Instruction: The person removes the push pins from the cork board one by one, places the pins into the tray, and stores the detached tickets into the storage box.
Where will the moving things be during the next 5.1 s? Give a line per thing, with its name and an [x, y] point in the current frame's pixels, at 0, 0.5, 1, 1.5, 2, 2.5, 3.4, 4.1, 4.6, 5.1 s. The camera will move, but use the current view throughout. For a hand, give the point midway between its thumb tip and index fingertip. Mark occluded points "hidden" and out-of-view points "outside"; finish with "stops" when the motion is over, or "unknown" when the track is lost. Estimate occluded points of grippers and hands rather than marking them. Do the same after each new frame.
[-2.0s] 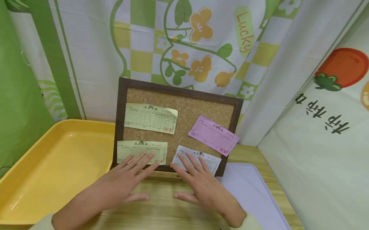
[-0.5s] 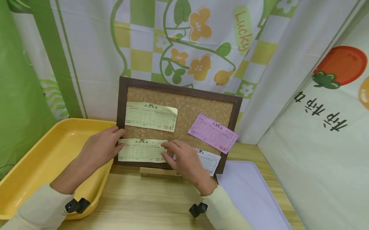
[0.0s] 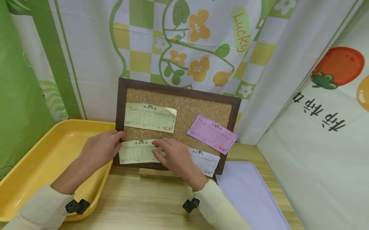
right hand: [155, 147] [148, 145] [145, 142] [145, 142] [143, 141] [143, 142] [143, 142] [143, 140] [143, 141] [143, 144]

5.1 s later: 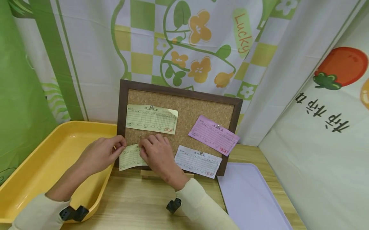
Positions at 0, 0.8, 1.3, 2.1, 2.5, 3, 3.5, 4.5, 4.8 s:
pale yellow ticket: [140, 157] [142, 158] [139, 159] [117, 159] [109, 159] [98, 159] [90, 162] [84, 171] [82, 175]
silver push pin: hidden [150, 148] [165, 156] [195, 165] [204, 169] [218, 176] [229, 184] [232, 192] [232, 197]
left hand: [129, 146] [128, 151] [123, 153] [99, 154] [89, 155] [77, 155] [69, 158] [69, 165] [70, 165]
right hand: [145, 145] [155, 147] [170, 155] [199, 164] [208, 169] [223, 175] [232, 184] [235, 192] [235, 196]

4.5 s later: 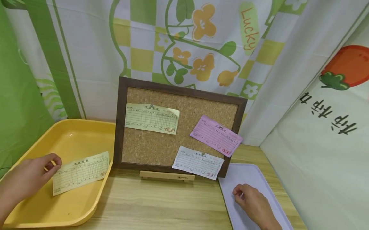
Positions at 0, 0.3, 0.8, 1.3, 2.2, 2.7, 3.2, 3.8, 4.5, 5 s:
pale yellow ticket: [81, 172] [79, 176] [78, 178] [75, 181] stops
left hand: [65, 166] [66, 165] [68, 164] [81, 163] [140, 174] [163, 177] [180, 171] [188, 157] [189, 152] [189, 151]
right hand: [237, 194] [237, 198] [237, 198] [236, 188] [223, 175] [218, 172] [211, 169] [209, 164] [207, 159] [206, 157]

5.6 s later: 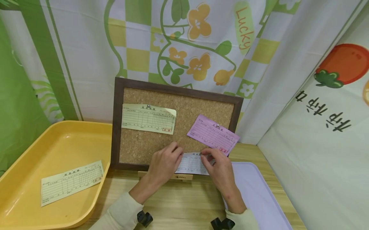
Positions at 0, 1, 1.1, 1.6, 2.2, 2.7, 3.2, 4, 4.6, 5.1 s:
silver push pin: [201, 154] [200, 153] [200, 153] [200, 153] [200, 154] [200, 154] [200, 154] [200, 154] [203, 156] [209, 158]
right hand: [204, 155] [203, 154] [203, 154] [203, 154] [204, 155] [204, 154] [204, 155] [203, 154] [206, 157] [214, 158]

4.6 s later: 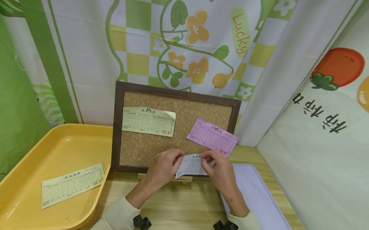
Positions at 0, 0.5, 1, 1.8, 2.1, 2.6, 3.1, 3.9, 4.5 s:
white ticket: [196, 165] [195, 168] [190, 170] [171, 173] [163, 172] [146, 171] [122, 163] [100, 161] [82, 165]
silver push pin: [202, 158] [208, 159] [214, 163] [225, 174] [229, 178] [234, 185] [235, 193] [235, 197] [234, 198]
left hand: [186, 156] [185, 159] [179, 162] [159, 167] [151, 165] [132, 164] [106, 161] [82, 157] [65, 160]
right hand: [206, 159] [213, 160] [218, 163] [228, 174] [232, 178] [236, 184] [238, 193] [238, 197] [237, 197]

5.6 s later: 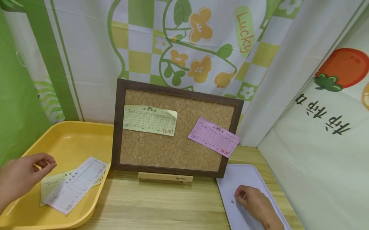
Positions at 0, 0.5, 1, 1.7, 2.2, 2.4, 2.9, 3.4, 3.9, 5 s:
left hand: [61, 163] [74, 161] [97, 151] [122, 128] [127, 113] [128, 111] [129, 108] stops
right hand: [239, 196] [235, 189] [223, 177] [192, 159] [173, 142] [168, 136] [162, 123] [160, 116] [158, 112] [155, 110]

